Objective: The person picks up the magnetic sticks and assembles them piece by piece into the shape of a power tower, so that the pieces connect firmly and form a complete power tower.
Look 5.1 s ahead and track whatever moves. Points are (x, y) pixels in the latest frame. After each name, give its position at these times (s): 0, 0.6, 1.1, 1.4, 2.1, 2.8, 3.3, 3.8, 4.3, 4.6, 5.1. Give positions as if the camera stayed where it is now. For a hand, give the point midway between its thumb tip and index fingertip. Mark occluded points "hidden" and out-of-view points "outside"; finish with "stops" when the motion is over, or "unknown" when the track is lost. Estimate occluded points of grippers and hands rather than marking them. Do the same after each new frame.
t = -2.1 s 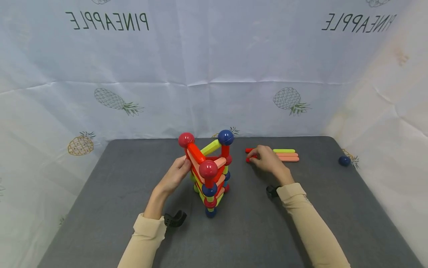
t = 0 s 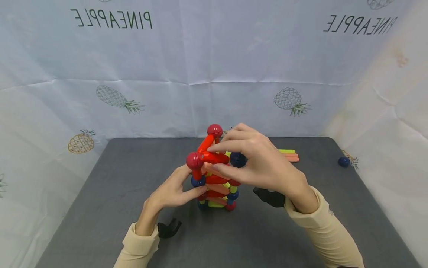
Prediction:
magnetic stick and ball tower: (215, 177) (215, 177) (215, 177) (211, 176) (208, 185) (209, 185) (211, 177) stops
short red magnetic stick: (215, 158) (219, 157) (214, 159) (208, 159) (192, 164) (193, 161) (199, 146) stops
short red magnetic stick: (251, 150) (251, 150) (251, 150) (251, 150) (253, 157) (249, 129) (228, 142) (208, 157) (210, 160) stops
left hand: (207, 179) (206, 178) (205, 178) (199, 178) (195, 168) (199, 184) (196, 174) (187, 163) (189, 163) stops
right hand: (211, 165) (215, 163) (217, 155) (240, 132) (251, 159) (247, 131) (226, 147) (203, 162) stops

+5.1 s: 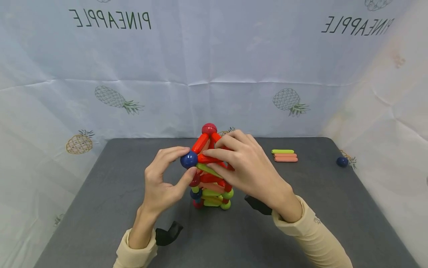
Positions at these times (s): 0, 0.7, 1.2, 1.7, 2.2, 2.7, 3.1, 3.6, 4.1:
long peach magnetic stick: (286, 159) (286, 159) (286, 159) (283, 162) (270, 142) (233, 125) (218, 132) (215, 136) (223, 131)
left hand: (191, 160) (190, 162) (193, 160) (199, 169) (200, 170) (199, 168) (200, 169) (201, 172) (196, 179)
right hand: (205, 164) (207, 164) (275, 144) (283, 161) (272, 133) (240, 117) (224, 127) (222, 129) (260, 123)

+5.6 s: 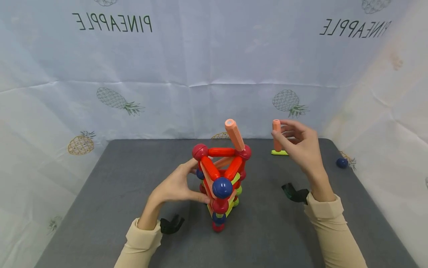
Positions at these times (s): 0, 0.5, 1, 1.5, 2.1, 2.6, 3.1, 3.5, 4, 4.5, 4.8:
magnetic stick and ball tower: (221, 186) (219, 180) (216, 169) (216, 168) (215, 168) (216, 168) (215, 168) (215, 168) (222, 168) (230, 170) (232, 171)
short red magnetic stick: (210, 168) (212, 163) (216, 148) (216, 148) (216, 149) (216, 149) (215, 148) (215, 148) (225, 151) (244, 150) (247, 150)
short red magnetic stick: (233, 168) (233, 157) (226, 135) (225, 135) (223, 136) (223, 135) (223, 135) (224, 135) (227, 135) (232, 136) (234, 136)
long peach magnetic stick: (235, 136) (230, 126) (215, 109) (215, 109) (214, 109) (214, 109) (214, 109) (214, 109) (215, 112) (223, 119) (227, 121)
long peach magnetic stick: (277, 135) (269, 139) (250, 125) (232, 126) (226, 123) (227, 124) (227, 124) (227, 124) (235, 123) (248, 120) (250, 118)
long yellow-green magnetic stick: (280, 153) (280, 153) (280, 153) (280, 153) (280, 153) (280, 153) (280, 153) (280, 155) (279, 134) (286, 130) (260, 140)
left hand: (211, 181) (212, 178) (211, 168) (210, 170) (211, 170) (211, 172) (210, 171) (208, 178) (209, 192) (230, 199) (238, 201)
right hand: (277, 129) (270, 134) (251, 122) (232, 121) (229, 121) (263, 118) (277, 149) (280, 157) (282, 136) (287, 122) (261, 132)

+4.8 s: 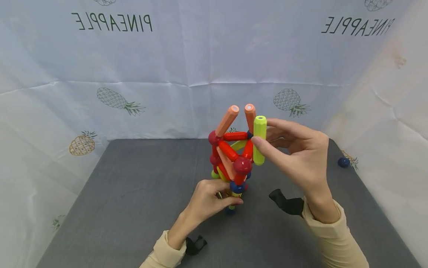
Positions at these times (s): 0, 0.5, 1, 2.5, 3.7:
long peach magnetic stick: (227, 121) (226, 121) (226, 121) (226, 133) hidden
long peach magnetic stick: (251, 118) (250, 113) (250, 113) (241, 116) hidden
long yellow-green magnetic stick: (259, 140) (244, 135) (239, 139) (254, 141) hidden
left hand: (239, 201) (215, 172) (208, 138) (214, 150) unknown
right hand: (262, 131) (245, 130) (242, 129) (245, 145) unknown

